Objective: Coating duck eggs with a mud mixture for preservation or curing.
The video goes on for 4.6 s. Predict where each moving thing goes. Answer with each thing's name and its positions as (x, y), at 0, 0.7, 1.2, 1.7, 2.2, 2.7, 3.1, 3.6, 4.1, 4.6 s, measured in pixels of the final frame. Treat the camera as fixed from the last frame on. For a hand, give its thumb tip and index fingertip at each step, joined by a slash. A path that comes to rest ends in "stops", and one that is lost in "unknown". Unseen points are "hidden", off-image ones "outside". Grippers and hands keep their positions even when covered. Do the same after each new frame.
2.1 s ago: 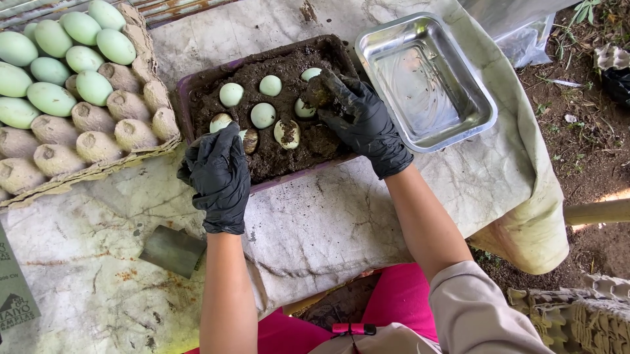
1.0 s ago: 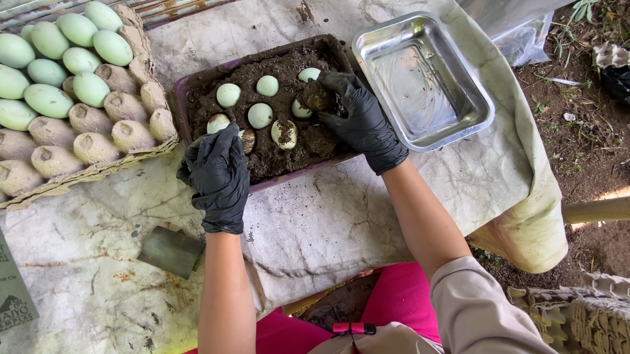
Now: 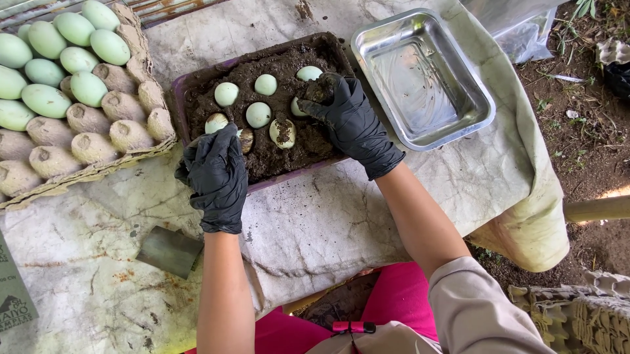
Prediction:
mud-coated duck egg: (317, 93) (320, 97) (315, 95) (347, 74) (409, 64) (399, 78) (407, 85) stops
left hand: (234, 140)/(235, 127) (245, 153)/(221, 128) (233, 141)/(234, 127) (231, 141)/(232, 127) (231, 141)/(233, 128) (232, 141)/(234, 129) (236, 140)/(228, 126) (242, 139)/(212, 125) (240, 142)/(214, 125) (233, 143)/(215, 124)
right hand: (300, 114)/(326, 58) (313, 123)/(327, 71) (334, 110)/(314, 79) (361, 73)/(358, 59) (410, 58)/(429, 47) (425, 55)/(434, 42) (336, 91)/(341, 80) (315, 156)/(314, 119) (313, 164)/(315, 103) (322, 140)/(332, 81)

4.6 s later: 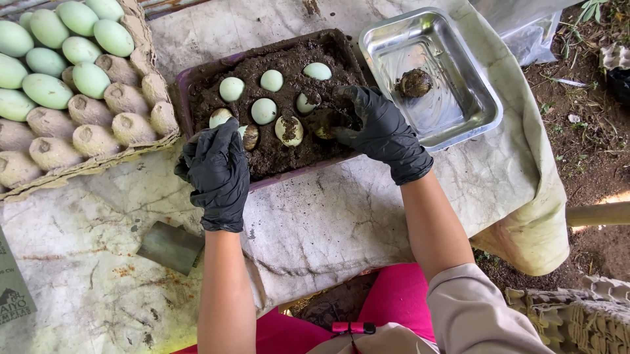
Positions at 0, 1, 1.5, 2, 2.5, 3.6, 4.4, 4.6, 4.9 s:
mud-coated duck egg: (326, 124) (326, 123) (323, 117) (322, 108) (305, 116) (312, 113) (308, 111) (315, 103) (311, 103)
left hand: (238, 138)/(220, 118) (230, 138)/(234, 116) (227, 140)/(243, 117) (231, 140)/(259, 116) (269, 97)/(290, 72) (298, 118)/(292, 92) (294, 113)/(292, 94) (294, 116)/(290, 97) (294, 121)/(285, 102)
right hand: (328, 137)/(340, 77) (329, 143)/(334, 100) (323, 140)/(323, 98) (327, 133)/(326, 84) (307, 142)/(306, 100) (309, 122)/(320, 66) (298, 144)/(313, 80) (307, 137)/(325, 73) (313, 121)/(319, 72)

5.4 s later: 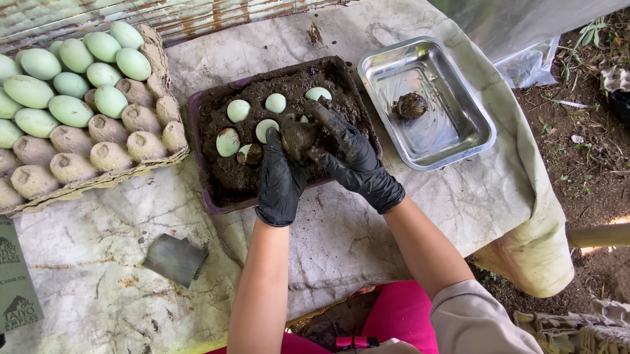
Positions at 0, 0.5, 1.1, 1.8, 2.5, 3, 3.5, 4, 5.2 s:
mud-coated duck egg: (298, 139) (308, 135) (314, 128) (312, 136) (296, 130) (292, 123) (288, 118) stops
left hand: (291, 139)/(278, 122) (296, 146)/(277, 131) (297, 145)/(272, 132) (297, 147)/(268, 135) (294, 146)/(266, 136) (299, 144)/(270, 135) (302, 145)/(274, 133) (306, 141)/(279, 127) (306, 139)/(281, 124)
right hand: (312, 158)/(306, 110) (314, 146)/(316, 102) (336, 136)/(330, 118) (311, 153)/(320, 100) (326, 148)/(327, 111) (348, 194)/(351, 174) (414, 161)/(360, 151) (387, 184)/(372, 167) (320, 198)/(329, 196)

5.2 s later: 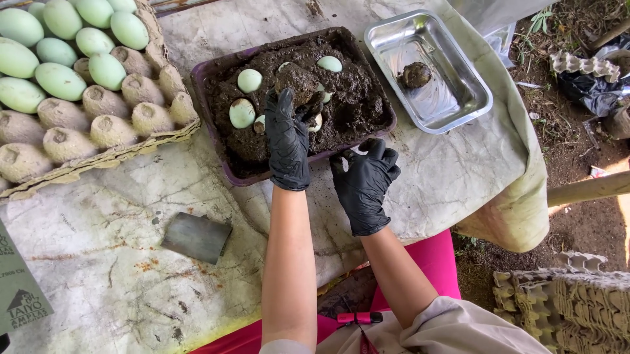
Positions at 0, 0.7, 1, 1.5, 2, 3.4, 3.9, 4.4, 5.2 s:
mud-coated duck egg: (294, 85) (293, 82) (301, 87) (317, 92) (320, 93) (317, 101) (310, 96) (309, 94) (336, 85)
left hand: (310, 109)/(287, 93) (307, 116)/(284, 101) (306, 113)/(285, 99) (301, 121)/(292, 98) (311, 127)/(296, 100) (309, 114)/(285, 89) (302, 103)/(282, 82) (298, 95)/(283, 78) (266, 88)/(291, 74)
right hand: (336, 161)/(344, 159) (372, 123)/(382, 114) (353, 102)/(357, 91) (338, 117)/(331, 52) (334, 113)/(334, 72) (348, 90)/(367, 63) (350, 91)/(351, 79) (355, 78)/(353, 54) (337, 107)/(340, 66)

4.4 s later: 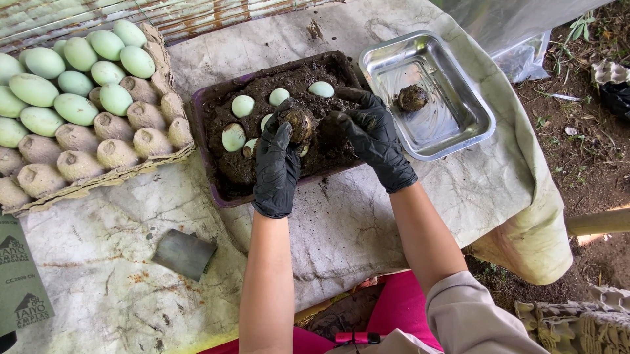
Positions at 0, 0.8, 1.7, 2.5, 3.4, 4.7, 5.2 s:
mud-coated duck egg: (296, 125) (318, 119) (327, 112) (316, 128) stops
left hand: (283, 127)/(274, 109) (249, 122)/(279, 106) (305, 145)/(301, 125) (302, 131)/(294, 115) (295, 126)/(291, 116) (301, 131)/(291, 115) (302, 134)/(293, 119)
right hand: (335, 113)/(335, 90) (317, 141)/(322, 101) (321, 129)/(336, 88) (313, 142)/(315, 108) (310, 146)/(316, 94) (316, 142)/(320, 105) (313, 139)/(313, 114)

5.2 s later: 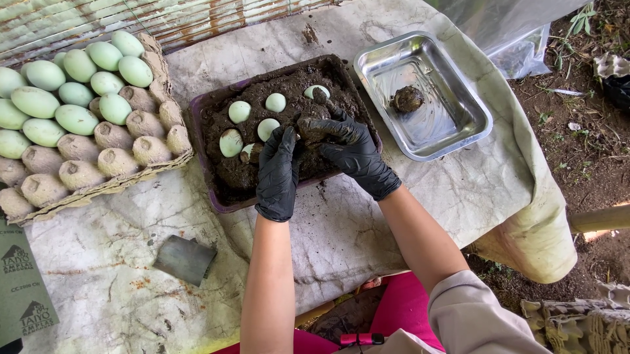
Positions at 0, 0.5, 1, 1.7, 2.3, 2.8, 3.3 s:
mud-coated duck egg: (312, 128) (313, 125) (313, 125) (299, 125) (295, 128) (295, 131) (291, 127)
left hand: (298, 139)/(289, 124) (265, 149)/(280, 129) (265, 148)/(281, 128) (280, 142)/(269, 123) (262, 135)/(270, 117) (257, 137)/(277, 120) (270, 134)/(275, 117)
right hand: (308, 143)/(306, 119) (308, 146)/(304, 135) (314, 149)/(311, 141) (303, 162)/(297, 144) (324, 138)/(313, 101) (309, 139)/(309, 89) (300, 163)/(295, 110)

